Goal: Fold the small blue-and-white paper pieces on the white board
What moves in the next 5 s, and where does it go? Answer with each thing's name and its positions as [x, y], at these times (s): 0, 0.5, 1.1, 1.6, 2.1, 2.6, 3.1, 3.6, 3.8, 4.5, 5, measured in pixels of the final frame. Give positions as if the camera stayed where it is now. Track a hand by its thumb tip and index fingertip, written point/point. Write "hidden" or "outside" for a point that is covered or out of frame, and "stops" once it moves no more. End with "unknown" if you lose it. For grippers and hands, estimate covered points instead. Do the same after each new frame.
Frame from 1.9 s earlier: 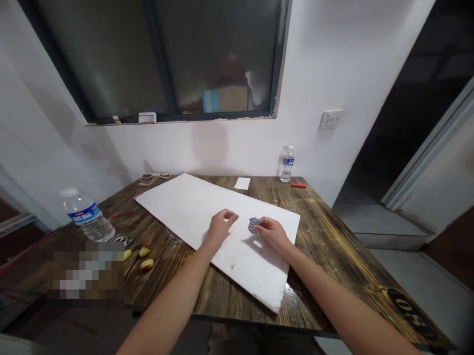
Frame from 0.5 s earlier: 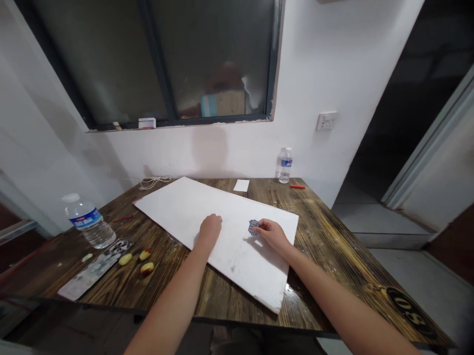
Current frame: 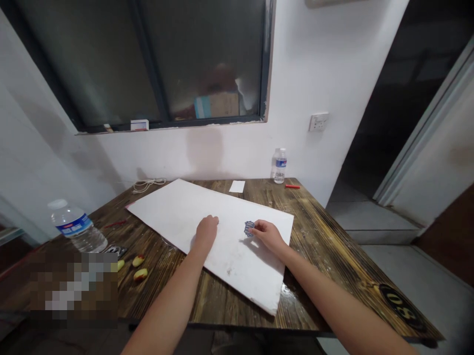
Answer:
left hand: [213, 226]/[217, 225] [212, 225]/[219, 219] [212, 224]/[220, 220] [213, 221]/[219, 215] [246, 229]/[236, 228] [247, 233]/[238, 231] [226, 224]/[226, 217] [226, 229]/[228, 234] [226, 230]/[229, 235] [224, 228]/[230, 226] [244, 233]/[245, 227]

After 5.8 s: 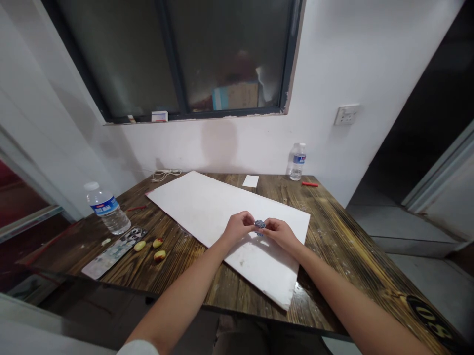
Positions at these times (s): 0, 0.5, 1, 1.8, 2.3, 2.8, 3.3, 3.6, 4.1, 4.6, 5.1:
left hand: [258, 228]/[253, 224] [260, 230]/[257, 230] [257, 223]/[258, 222] [256, 227]/[260, 226] [254, 227]/[258, 225] [254, 228]/[255, 228] [253, 228]/[258, 226] [252, 229]/[256, 229] [254, 231]/[254, 233] [252, 233]/[255, 233] [252, 236]/[255, 234]

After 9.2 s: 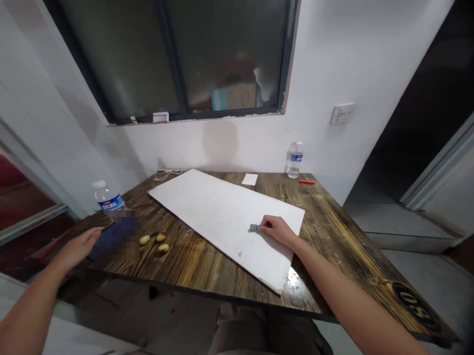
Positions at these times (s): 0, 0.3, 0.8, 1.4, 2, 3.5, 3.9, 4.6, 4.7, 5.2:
stack of blue-and-white paper pieces: [254, 228] [253, 227] [254, 228] [253, 227] [257, 225] [256, 216] stops
phone in patterned case: hidden [112, 237] [129, 236] [134, 235] stops
right hand: [258, 227]/[263, 230] [258, 227]/[263, 229] [258, 227]/[263, 230] [258, 227]/[261, 228] [258, 225]/[260, 225] [258, 218]/[258, 218] [257, 218]/[256, 217] [256, 219]/[261, 221] stops

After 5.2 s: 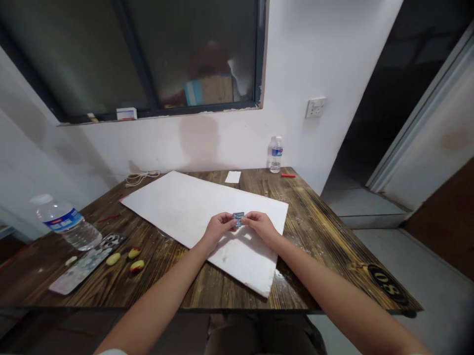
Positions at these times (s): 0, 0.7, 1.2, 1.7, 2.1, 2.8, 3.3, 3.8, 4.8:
right hand: [241, 220]/[245, 222] [240, 221]/[242, 222] [239, 222]/[242, 225] [240, 221]/[245, 222] [242, 218]/[244, 222] [241, 222]/[244, 222] [243, 219]/[245, 222] [243, 221]/[245, 223] [254, 217]/[259, 223]

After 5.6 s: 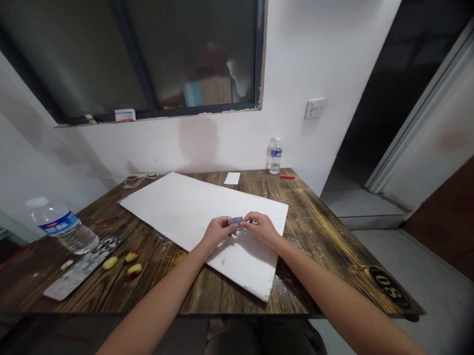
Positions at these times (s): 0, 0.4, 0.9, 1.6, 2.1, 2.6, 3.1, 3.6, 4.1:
right hand: [242, 222]/[243, 225] [249, 214]/[250, 218] [255, 217]/[259, 220] [242, 220]/[245, 224] [252, 216]/[255, 221] [246, 219]/[249, 219] [243, 220]/[247, 224] [244, 221]/[246, 221] [256, 218]/[258, 219]

